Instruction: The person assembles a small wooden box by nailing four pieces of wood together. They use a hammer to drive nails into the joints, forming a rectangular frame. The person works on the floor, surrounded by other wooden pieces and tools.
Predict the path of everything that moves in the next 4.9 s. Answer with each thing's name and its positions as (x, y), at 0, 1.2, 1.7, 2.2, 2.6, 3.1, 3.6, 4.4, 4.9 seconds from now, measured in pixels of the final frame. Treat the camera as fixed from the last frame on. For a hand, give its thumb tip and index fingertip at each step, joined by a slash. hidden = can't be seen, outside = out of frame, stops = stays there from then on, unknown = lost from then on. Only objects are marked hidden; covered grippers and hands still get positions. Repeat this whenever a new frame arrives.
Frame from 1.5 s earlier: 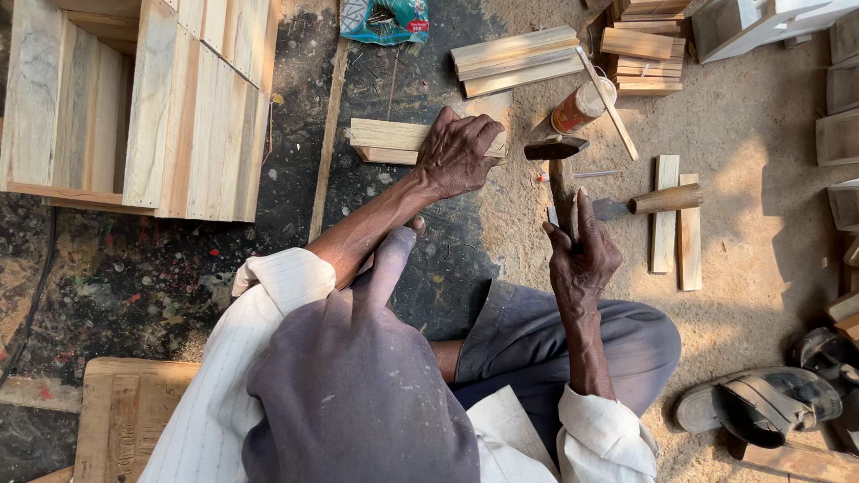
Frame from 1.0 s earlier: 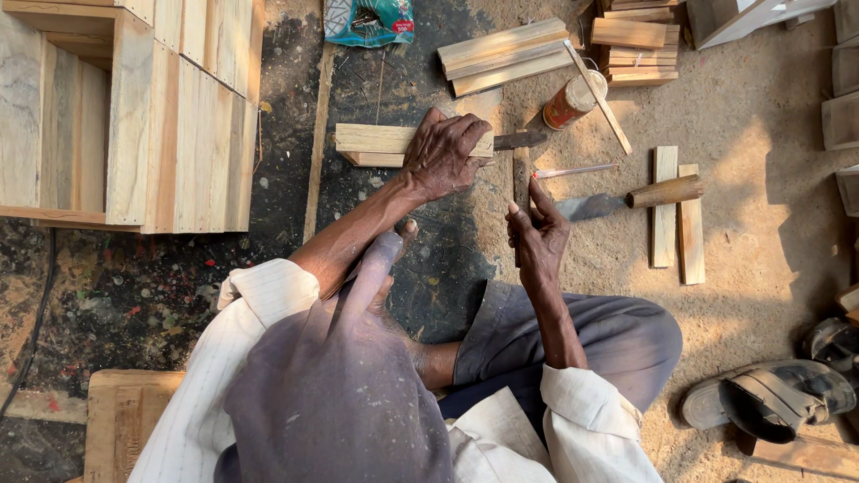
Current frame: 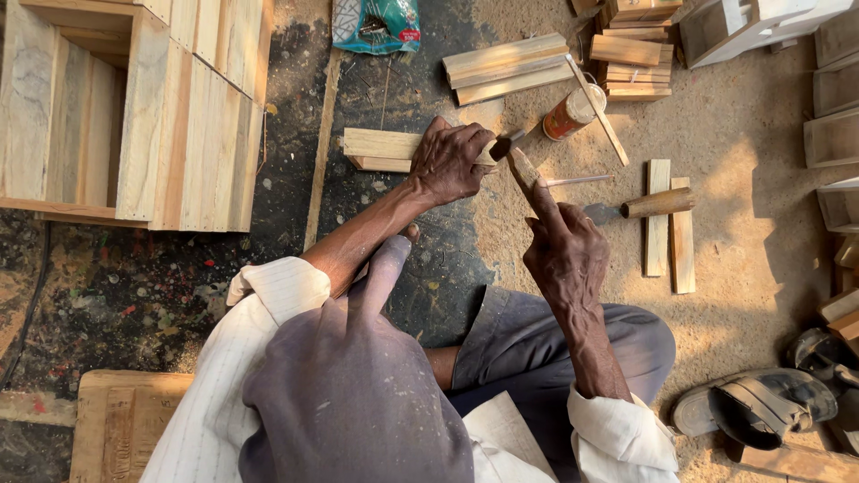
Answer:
hammer with wooden handle: (525, 173) (515, 177) (515, 175) (520, 175) (520, 175) (522, 222) (515, 213) (526, 236) (526, 236)
small rectangular wooden frame: (419, 150) (413, 153) (415, 151) (414, 151) (413, 152) (410, 148) (404, 133) (415, 174) (372, 195)
left hand: (497, 159)/(488, 143) (480, 166)/(483, 145) (494, 163)/(484, 141) (482, 165)/(485, 137) (492, 165)/(483, 139) (451, 183)/(448, 146) (388, 223)/(383, 205) (387, 142)/(395, 143) (426, 212)/(426, 181)
right hand: (534, 223)/(540, 184) (527, 223)/(529, 195) (526, 226)/(527, 191) (528, 215)/(535, 187) (529, 219)/(528, 188) (512, 241)/(538, 208) (491, 218)/(516, 177) (444, 235)/(455, 185) (444, 223)/(467, 175)

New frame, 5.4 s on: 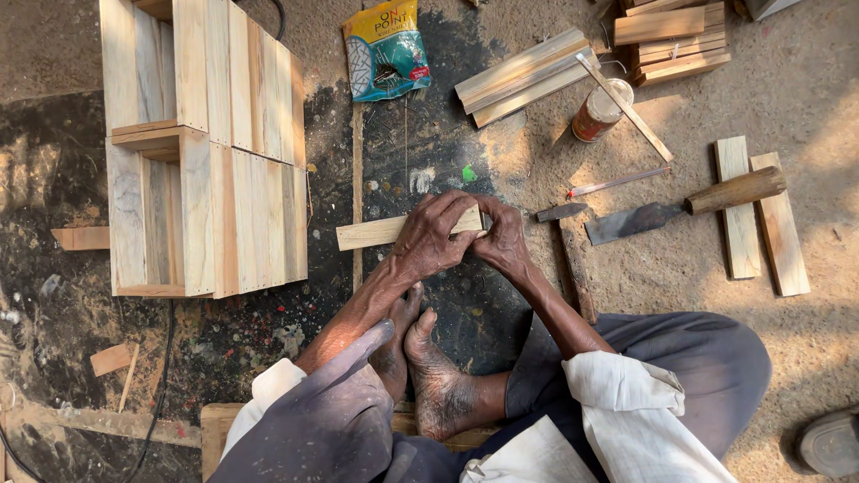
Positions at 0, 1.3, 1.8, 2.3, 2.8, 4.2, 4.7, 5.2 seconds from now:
hammer with wooden handle: (570, 252) (570, 252) (570, 252) (572, 247) (594, 231) (535, 204) (527, 211) (524, 209)
small rectangular wooden frame: (409, 229) (420, 221) (411, 226) (429, 214) (442, 206) stops
left hand: (470, 235)/(474, 202) (485, 229)/(483, 197) (474, 232)/(478, 198) (488, 221)/(495, 191) (514, 217)/(505, 188) (510, 209)/(505, 193) stops
right hand: (469, 228)/(464, 198) (481, 242)/(491, 198) (479, 228)/(472, 198) (551, 228)/(562, 169) (583, 245)/(632, 192) (567, 223)/(557, 198) (567, 233)/(552, 199) (565, 225)/(556, 202)

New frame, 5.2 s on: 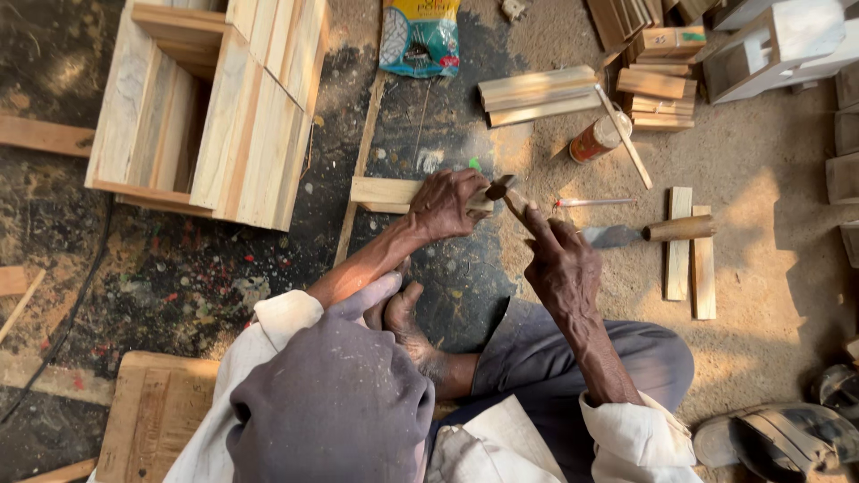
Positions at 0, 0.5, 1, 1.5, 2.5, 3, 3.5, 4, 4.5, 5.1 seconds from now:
hammer with wooden handle: (518, 207) (533, 211) (545, 210) (535, 209) (573, 263) (570, 272) stops
small rectangular wooden frame: (421, 196) (423, 195) (425, 196) (425, 195) (437, 200) (454, 224) (456, 224) (457, 219) (451, 201) (446, 197)
left hand: (486, 214)/(485, 192) (488, 215)/(488, 190) (490, 214)/(487, 193) (484, 207)/(485, 193) (386, 192)/(362, 172) (403, 236)/(390, 206) (409, 228)/(393, 192) (412, 229)/(391, 188) (408, 230)/(384, 186) (467, 214)/(453, 164)
right hand: (538, 234)/(539, 210) (536, 234)/(541, 203) (538, 234)/(545, 202) (535, 236)/(537, 207) (553, 270)/(577, 236) (509, 238)/(519, 217) (510, 237)/(515, 219) (510, 235)/(522, 214) (495, 238)/(519, 201) (545, 280)/(569, 255)

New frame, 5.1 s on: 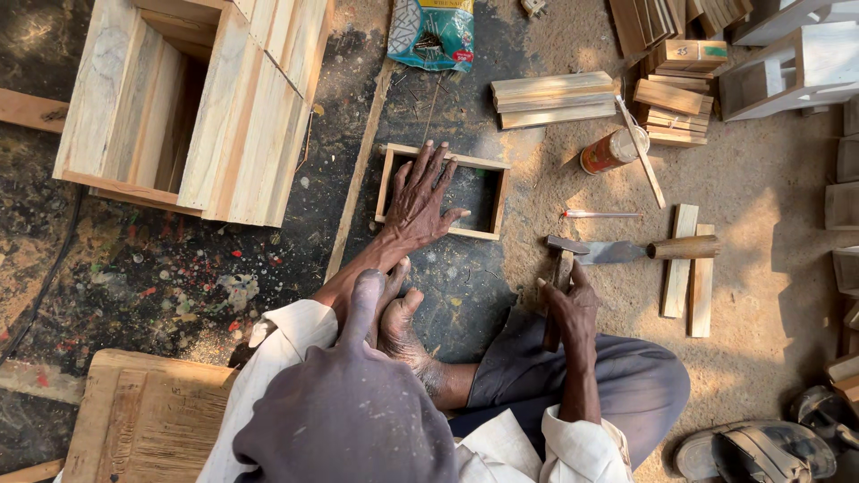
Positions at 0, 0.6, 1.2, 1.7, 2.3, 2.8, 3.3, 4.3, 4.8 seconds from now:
hammer with wooden handle: (561, 279) (534, 182) (529, 206) (522, 243) (536, 231) stops
small rectangular wooden frame: (442, 192) (444, 193) (438, 192) (435, 191) (422, 195) stops
left hand: (465, 213)/(453, 161) (454, 206)/(454, 161) (449, 203)/(449, 159) (447, 201)/(446, 155) (415, 224)/(425, 217) (426, 196)/(435, 183) (369, 114)/(372, 118) (388, 128)/(394, 120) (379, 122)/(392, 105)
right hand: (539, 284)/(563, 260) (521, 204)/(538, 163) (519, 228)/(529, 190) (510, 260)/(524, 225) (521, 250)/(547, 208) (519, 250)/(542, 214) (514, 253)/(547, 214) stops

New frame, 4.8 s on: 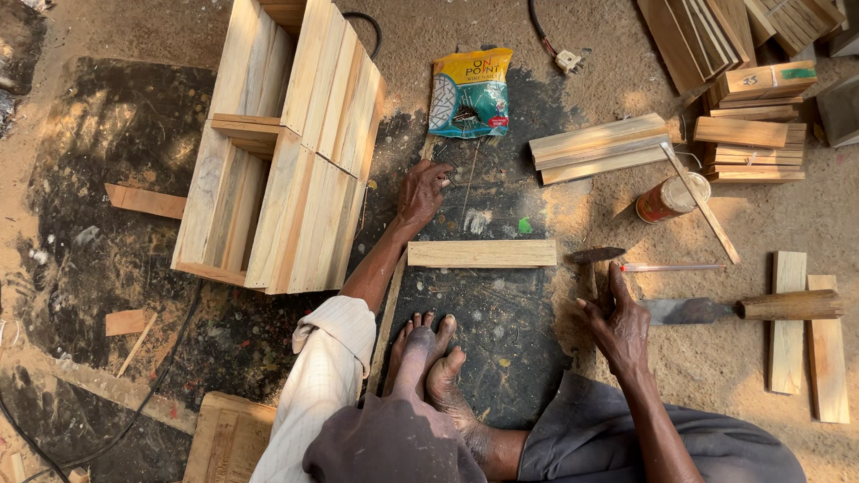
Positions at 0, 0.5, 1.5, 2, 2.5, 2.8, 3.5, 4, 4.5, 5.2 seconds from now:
hammer with wooden handle: (601, 284) (604, 284) (601, 279) (620, 286) (623, 283) (615, 282) (616, 283) (603, 273) (619, 277) (616, 274)
left hand: (441, 180)/(452, 164) (440, 174)/(448, 156) (510, 210)/(513, 216) (550, 236)/(553, 230) (556, 239)/(555, 229) (558, 240)/(558, 229) (559, 244)/(557, 233) (561, 246)/(556, 233) (568, 264)/(571, 236) (563, 257)/(566, 241)
right hand: (582, 304)/(617, 262) (585, 305)/(619, 264) (581, 298)/(622, 258) (607, 306)/(651, 272) (613, 307)/(647, 277) (608, 303)/(636, 273) (609, 303)/(623, 278) (610, 304)/(618, 274) (635, 311)/(633, 276) (610, 298)/(618, 274)

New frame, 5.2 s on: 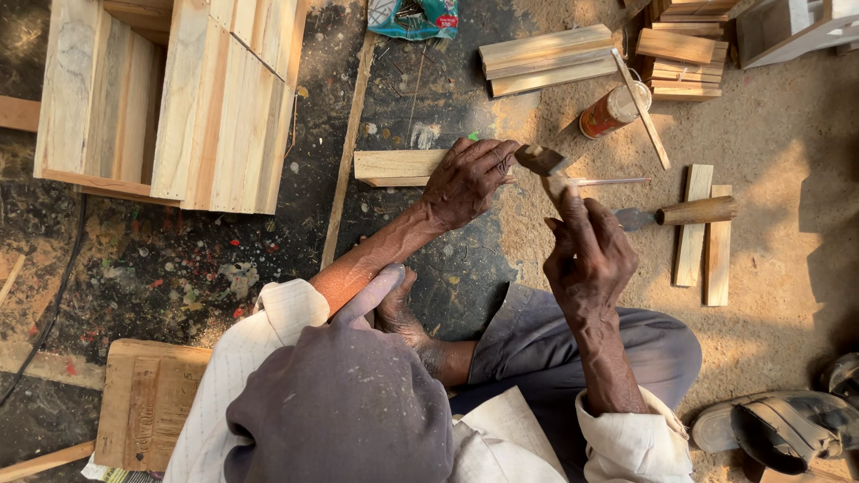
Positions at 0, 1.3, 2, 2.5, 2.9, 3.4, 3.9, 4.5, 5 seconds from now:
hammer with wooden handle: (558, 189) (537, 183) (556, 194) (546, 187) (545, 188) (561, 196) (554, 189) (549, 192) (511, 215)
small rectangular wooden frame: (432, 166) (433, 164) (434, 163) (433, 164) (434, 164) (434, 164) (435, 163) (430, 163) (411, 173)
left hand: (504, 180)/(508, 164) (494, 170)/(502, 145) (488, 166)/(500, 144) (490, 168)/(499, 145) (500, 170)/(501, 149) (490, 166)/(500, 146) (502, 168)/(501, 146) (496, 175)/(498, 143) (471, 187)/(481, 152)
right hand: (551, 214)/(562, 188) (545, 216)/(548, 183) (552, 213)/(559, 185) (547, 211)/(554, 184) (546, 218)/(549, 186) (558, 212)/(563, 184) (548, 211)/(554, 188) (548, 218)/(563, 187) (509, 233)/(532, 198)

